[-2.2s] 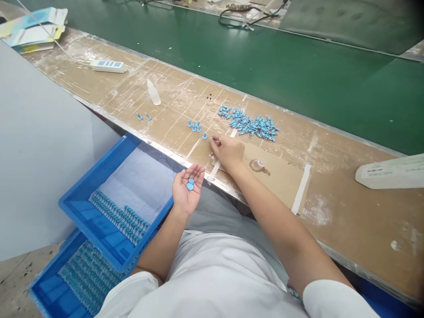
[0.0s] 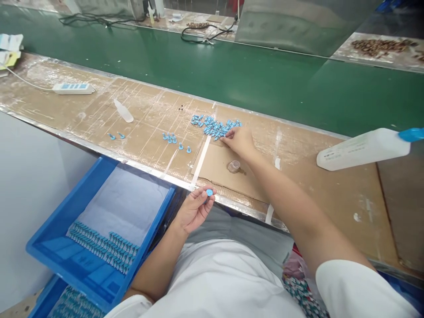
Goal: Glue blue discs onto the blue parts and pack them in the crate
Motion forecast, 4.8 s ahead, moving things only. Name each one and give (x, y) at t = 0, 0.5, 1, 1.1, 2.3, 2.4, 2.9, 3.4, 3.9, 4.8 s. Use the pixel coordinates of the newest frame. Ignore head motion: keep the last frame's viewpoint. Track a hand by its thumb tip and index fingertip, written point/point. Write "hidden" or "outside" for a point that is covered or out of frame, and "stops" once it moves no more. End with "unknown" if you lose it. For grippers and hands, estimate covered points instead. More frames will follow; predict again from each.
blue disc: (209, 193) (205, 190) (211, 191) (213, 189) (225, 181) (227, 183) (226, 183) (225, 184) (225, 186) (216, 191)
small blue figure part: (223, 137) (238, 140) (258, 152) (249, 158) (240, 177) (238, 178) (235, 181) (232, 183) (231, 185) (223, 187)
left hand: (208, 193)/(208, 188) (204, 191)/(205, 187) (209, 191)/(210, 186) (211, 190)/(211, 185) (222, 180)/(226, 179) (224, 181)/(229, 181) (224, 181)/(229, 182) (223, 181)/(225, 183) (225, 184)/(227, 184) (218, 188)/(214, 186)
right hand: (222, 140)/(226, 139) (237, 143)/(238, 141) (259, 150)/(260, 146) (251, 156)/(251, 152) (242, 180)/(246, 172) (239, 183)/(243, 175) (235, 187)/(239, 178) (232, 188)/(235, 181) (231, 190)/(234, 185) (221, 190)/(225, 182)

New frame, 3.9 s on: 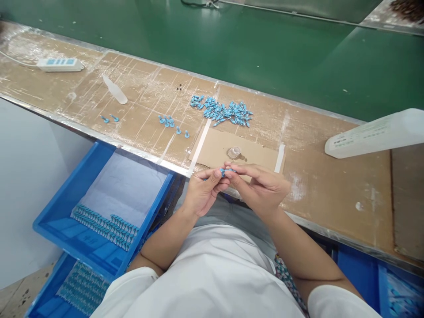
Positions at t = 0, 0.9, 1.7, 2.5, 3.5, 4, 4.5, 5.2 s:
blue disc: (223, 172) (213, 177) (185, 140) stops
small blue figure part: (229, 170) (221, 173) (187, 137) stops
blue disc: hidden hidden (169, 178) (180, 178) (200, 176) (191, 170) (192, 169) (202, 170)
small blue figure part: hidden hidden hidden hidden hidden hidden (217, 126) (247, 137)
small blue figure part: hidden hidden hidden hidden hidden (212, 124) (216, 126) (222, 128)
left hand: (222, 170)/(225, 170) (214, 174)/(211, 172) (159, 168)/(172, 161) (175, 167)/(187, 163) (197, 178)/(200, 170) (189, 169)/(191, 166) (190, 169)/(192, 166) (201, 173)/(201, 166)
right hand: (228, 176)/(232, 170) (218, 176)/(223, 167) (184, 142)/(188, 136) (183, 179)/(185, 172) (203, 179)/(206, 172) (220, 125)/(214, 121) (219, 126)/(214, 127) (249, 140)/(247, 137)

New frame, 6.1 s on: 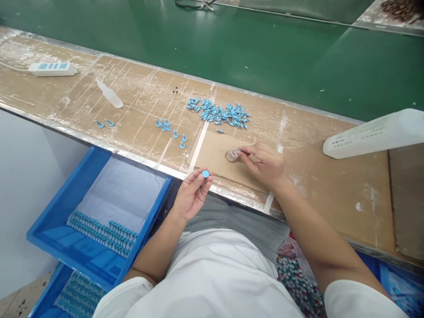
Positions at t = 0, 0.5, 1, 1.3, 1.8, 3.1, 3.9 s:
blue disc: (205, 174) (218, 172) (221, 175) (219, 176) (216, 178) (196, 182) (189, 134)
small blue figure part: (237, 153) (239, 165) (229, 173) (227, 175) (223, 176) (202, 176) (190, 131)
left hand: (203, 176)/(204, 170) (216, 173)/(217, 168) (218, 175)/(222, 170) (218, 177)/(220, 170) (216, 178)/(217, 173) (198, 181)/(198, 174) (163, 175)/(172, 165)
right hand: (242, 155)/(239, 151) (242, 169)/(246, 158) (231, 179)/(234, 168) (230, 181)/(232, 171) (224, 182)/(225, 173) (201, 181)/(204, 169) (189, 134)/(192, 127)

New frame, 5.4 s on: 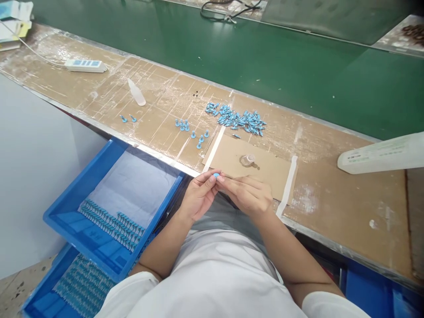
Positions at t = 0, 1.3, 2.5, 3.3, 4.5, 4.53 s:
blue disc: (216, 175) (221, 177) (226, 174) (242, 173) stops
small blue figure part: (236, 136) (266, 159) (255, 157) (261, 170) (248, 174) (248, 174)
left hand: (216, 177)/(218, 172) (221, 177)/(220, 172) (228, 177)/(227, 171) (240, 172)/(242, 170) stops
right hand: (226, 188)/(218, 183) (270, 160)/(266, 161) (259, 159)/(256, 156) (262, 174)/(268, 165) (249, 180)/(253, 173) (249, 180)/(253, 173)

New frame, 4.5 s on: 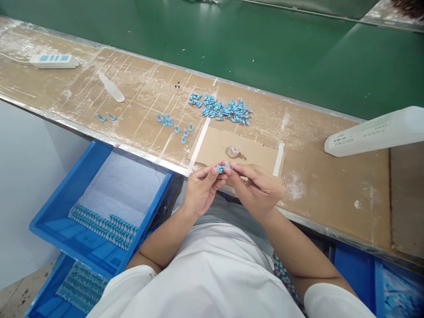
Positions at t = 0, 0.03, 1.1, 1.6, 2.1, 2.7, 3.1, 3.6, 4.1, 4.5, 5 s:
blue disc: (219, 168) (219, 168) (222, 174) (221, 176) (196, 179) (181, 185) (185, 160) (186, 147) stops
small blue figure part: (227, 167) (227, 167) (230, 172) (230, 171) (203, 172) (188, 176) (191, 155) (189, 145) (187, 149) stops
blue disc: hidden hidden hidden hidden (183, 182) (169, 185) (175, 181) (159, 181) (173, 182) (200, 172) (197, 168)
left hand: (218, 168)/(221, 164) (218, 168)/(220, 164) (222, 175)/(220, 167) (219, 176)/(219, 167) (196, 179)/(195, 173) (179, 184)/(180, 178) (171, 165)/(182, 164) (154, 170)/(161, 167) (167, 167)/(182, 163) (196, 176)/(198, 167) (196, 169)/(197, 164)
right hand: (229, 173)/(230, 165) (228, 173)/(230, 166) (229, 178)/(235, 170) (227, 175)/(234, 161) (197, 175)/(199, 163) (180, 183)/(180, 166) (186, 157)/(192, 142) (186, 149)/(187, 139) (180, 188)/(172, 182) (204, 181)/(199, 172) (244, 144)/(248, 132)

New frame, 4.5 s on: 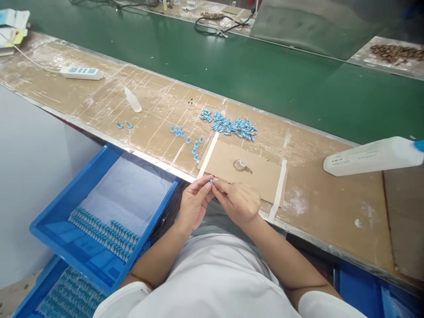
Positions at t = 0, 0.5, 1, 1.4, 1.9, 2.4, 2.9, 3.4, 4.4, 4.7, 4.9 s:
blue disc: (212, 181) (209, 178) (212, 181) (210, 180) (214, 180) (216, 179) (213, 180) (222, 175) (236, 177) stops
small blue figure part: hidden hidden (253, 137) (263, 155) (259, 162) (260, 159) (245, 162) (255, 159) (245, 177) (242, 177) (242, 179)
left hand: (210, 185)/(210, 177) (208, 179)/(208, 174) (212, 184)/(211, 178) (208, 182)/(208, 177) (213, 184)/(213, 177) (215, 183)/(214, 176) (213, 181)/(213, 178) (221, 175)/(222, 173) (235, 178)/(237, 176) stops
right hand: (215, 190)/(212, 181) (254, 159)/(257, 148) (254, 138)/(254, 139) (267, 155)/(262, 155) (258, 163)/(255, 158) (262, 161)/(261, 158) (250, 164)/(246, 163) (257, 161)/(259, 157) (246, 183)/(252, 175) (243, 183)/(249, 176) (243, 184)/(248, 177)

